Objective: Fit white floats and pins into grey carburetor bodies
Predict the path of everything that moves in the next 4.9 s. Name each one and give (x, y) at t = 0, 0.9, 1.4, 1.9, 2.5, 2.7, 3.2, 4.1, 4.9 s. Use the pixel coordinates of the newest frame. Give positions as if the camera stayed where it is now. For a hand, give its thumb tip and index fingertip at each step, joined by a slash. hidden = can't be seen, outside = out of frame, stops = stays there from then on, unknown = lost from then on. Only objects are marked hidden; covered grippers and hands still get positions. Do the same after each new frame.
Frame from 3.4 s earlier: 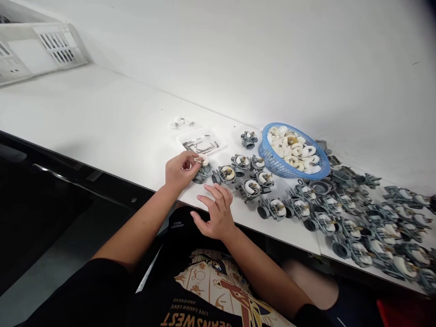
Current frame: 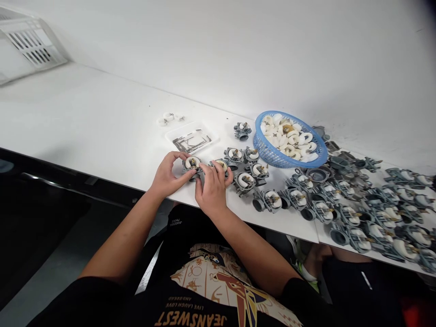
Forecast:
right hand: (199, 177)/(198, 165) (193, 182)/(193, 180) (209, 142)/(205, 137) (206, 141)/(204, 143) (195, 146)/(196, 148) (194, 147)/(193, 149) (188, 150)/(184, 150) (194, 136)/(185, 132) (222, 169)/(219, 165)

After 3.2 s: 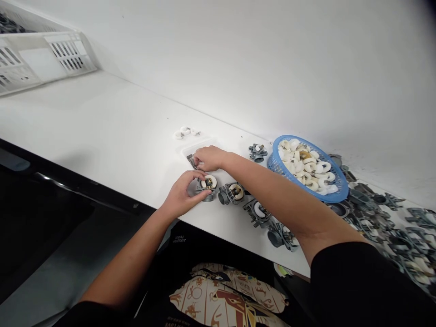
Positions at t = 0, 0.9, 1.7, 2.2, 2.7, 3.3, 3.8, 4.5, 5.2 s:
grey carburetor body: (207, 187) (206, 187) (205, 195) (207, 203) stops
white ring float: (208, 183) (208, 182) (206, 187) (209, 195) stops
thin metal pin: hidden hidden (249, 204) (220, 210) (218, 203) (218, 204) (220, 206) (220, 207) (219, 210)
left hand: (209, 191)/(204, 181) (210, 190)/(204, 180) (208, 193)/(202, 183) (208, 206)/(203, 188) stops
right hand: (202, 168)/(198, 167) (211, 155)/(202, 149) (248, 206)/(244, 200) (222, 214)/(218, 210) (220, 208)/(225, 199) (221, 207)/(229, 206) (223, 208)/(230, 211) (223, 212)/(229, 213) (222, 212)/(226, 214)

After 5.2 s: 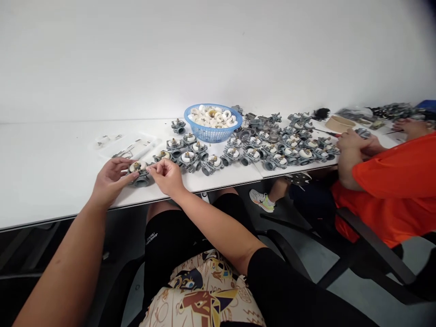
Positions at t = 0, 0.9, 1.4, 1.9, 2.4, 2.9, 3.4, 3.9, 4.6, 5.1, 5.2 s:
white ring float: (137, 167) (137, 178) (140, 177) (140, 176) (138, 171) (138, 169) (140, 173) (139, 172) (138, 168) stops
left hand: (140, 172)/(131, 163) (137, 183)/(130, 177) (139, 184)/(132, 174) (138, 183)/(133, 174) (135, 173)/(133, 169) (135, 172)/(133, 168) (136, 178)/(133, 170) (137, 179)/(133, 169) (129, 172)/(131, 165) stops
right hand: (144, 167)/(159, 172) (145, 178)/(156, 183) (142, 178)/(148, 177) (140, 176)/(149, 175) (145, 177)/(148, 174) (143, 179)/(146, 174) stops

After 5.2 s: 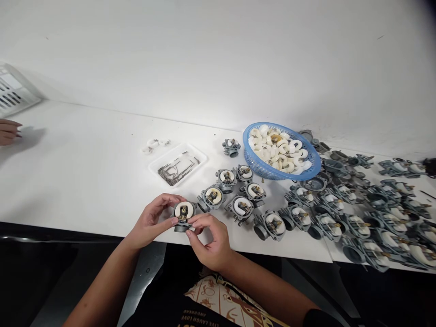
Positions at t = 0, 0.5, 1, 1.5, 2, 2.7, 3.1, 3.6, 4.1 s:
grey carburetor body: (184, 215) (184, 216) (184, 214) (181, 202) (182, 206) (183, 229) (194, 232) (220, 217) (226, 213)
white ring float: (184, 210) (184, 212) (184, 209) (181, 197) (182, 202) (183, 224) (195, 227) (222, 213) (227, 208)
left hand: (177, 217)/(178, 204) (185, 235)/(186, 198) (188, 228)/(185, 199) (188, 213)/(179, 186) (190, 219)/(181, 192) (188, 253)/(184, 211) (197, 261)/(193, 203) (214, 262)/(189, 223) (228, 227)/(214, 215)
right hand: (189, 234)/(193, 229) (191, 233)/(193, 228) (192, 232)/(193, 228) (191, 232)/(192, 226) (191, 231)/(193, 226) (178, 260)/(198, 211) (188, 260)/(203, 213) (203, 236)/(233, 201) (216, 225)/(243, 198)

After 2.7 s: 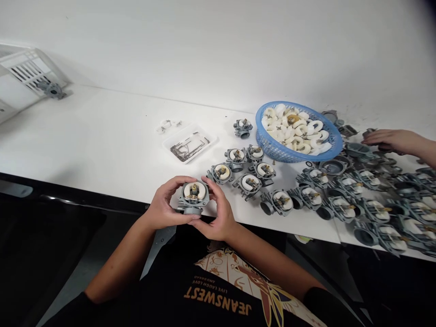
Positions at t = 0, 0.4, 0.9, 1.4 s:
grey carburetor body: (194, 196) (204, 198) (228, 185) (234, 182)
white ring float: (194, 192) (205, 194) (231, 182) (236, 177)
left hand: (198, 216)/(195, 181) (205, 222)/(204, 173) (221, 219)/(200, 185) (236, 194)/(223, 182)
right hand: (189, 221)/(208, 180) (198, 221)/(212, 182) (212, 202)/(242, 170) (224, 194)/(252, 168)

